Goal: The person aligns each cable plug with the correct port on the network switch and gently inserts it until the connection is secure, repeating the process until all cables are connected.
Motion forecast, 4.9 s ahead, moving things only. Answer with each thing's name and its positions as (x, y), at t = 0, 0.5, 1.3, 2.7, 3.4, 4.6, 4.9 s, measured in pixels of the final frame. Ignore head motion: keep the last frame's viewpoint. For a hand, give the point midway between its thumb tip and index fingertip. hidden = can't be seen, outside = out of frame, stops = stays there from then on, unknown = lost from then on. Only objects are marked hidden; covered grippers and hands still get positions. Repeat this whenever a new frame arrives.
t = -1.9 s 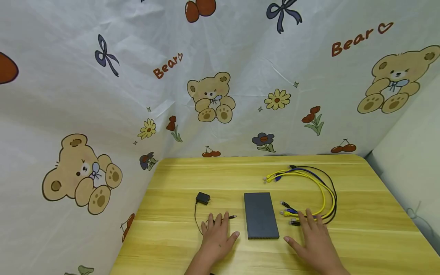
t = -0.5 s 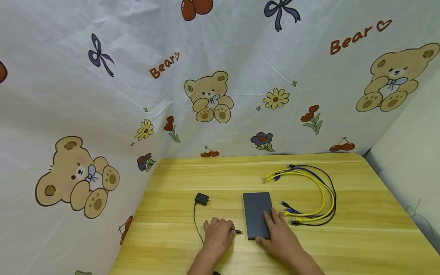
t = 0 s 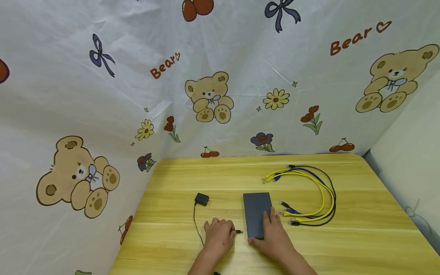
left hand: (239, 235) (239, 236) (244, 236) (247, 232) (248, 233) (262, 227) (264, 230)
right hand: (260, 227) (256, 226) (254, 225) (256, 223) (257, 224) (276, 223) (287, 218)

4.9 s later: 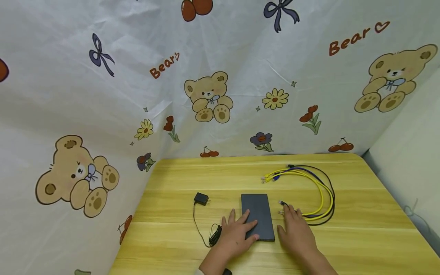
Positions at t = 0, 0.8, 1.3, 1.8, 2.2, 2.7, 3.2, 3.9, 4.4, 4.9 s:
dark gray network switch: (257, 217) (255, 220) (252, 225) (252, 225) (253, 225) (253, 226) (253, 225) (252, 225) (251, 224) (255, 225)
yellow ethernet cable: (319, 188) (318, 188) (318, 189) (316, 188) stops
left hand: (263, 230) (260, 233) (257, 238) (260, 228) (268, 220) (273, 217) (273, 217) (268, 216) stops
right hand: (286, 217) (291, 219) (288, 219) (285, 220) (281, 218) (277, 215) (276, 217) (282, 216) (281, 213) (278, 212)

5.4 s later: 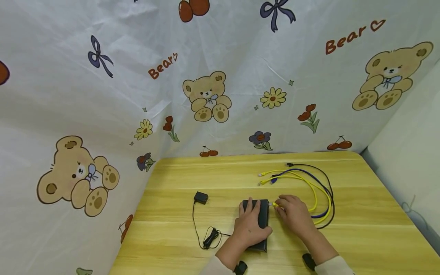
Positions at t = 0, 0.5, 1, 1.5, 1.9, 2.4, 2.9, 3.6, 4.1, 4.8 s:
right hand: (279, 207) (277, 207) (277, 206) (277, 205) (278, 204) (280, 215) (284, 218) (287, 214) (283, 218) (285, 225)

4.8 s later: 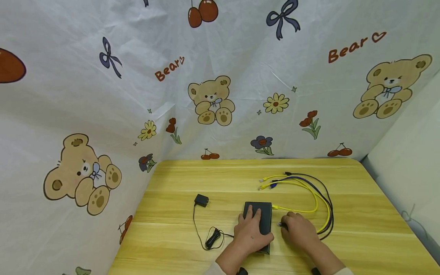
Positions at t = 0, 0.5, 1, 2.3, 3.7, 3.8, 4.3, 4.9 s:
right hand: (286, 229) (286, 228) (283, 226) (281, 219) stops

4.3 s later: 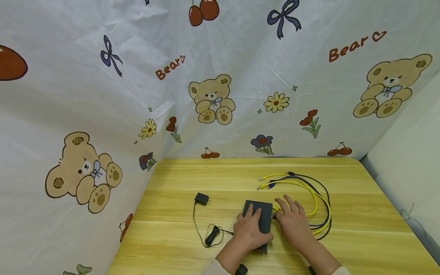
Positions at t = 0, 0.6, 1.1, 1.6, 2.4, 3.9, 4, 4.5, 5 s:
right hand: (282, 220) (281, 219) (276, 216) (278, 231) (286, 229) (289, 237) (289, 237) (283, 230) (280, 226)

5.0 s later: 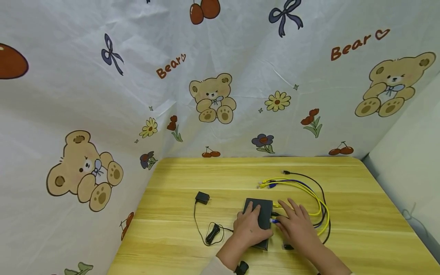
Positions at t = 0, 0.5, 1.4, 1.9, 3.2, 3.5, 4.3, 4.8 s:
left hand: (270, 218) (269, 217) (270, 217) (270, 218) (273, 226) stops
right hand: (280, 225) (281, 228) (279, 227) (277, 226) (274, 223) (278, 236) (291, 243) (292, 244)

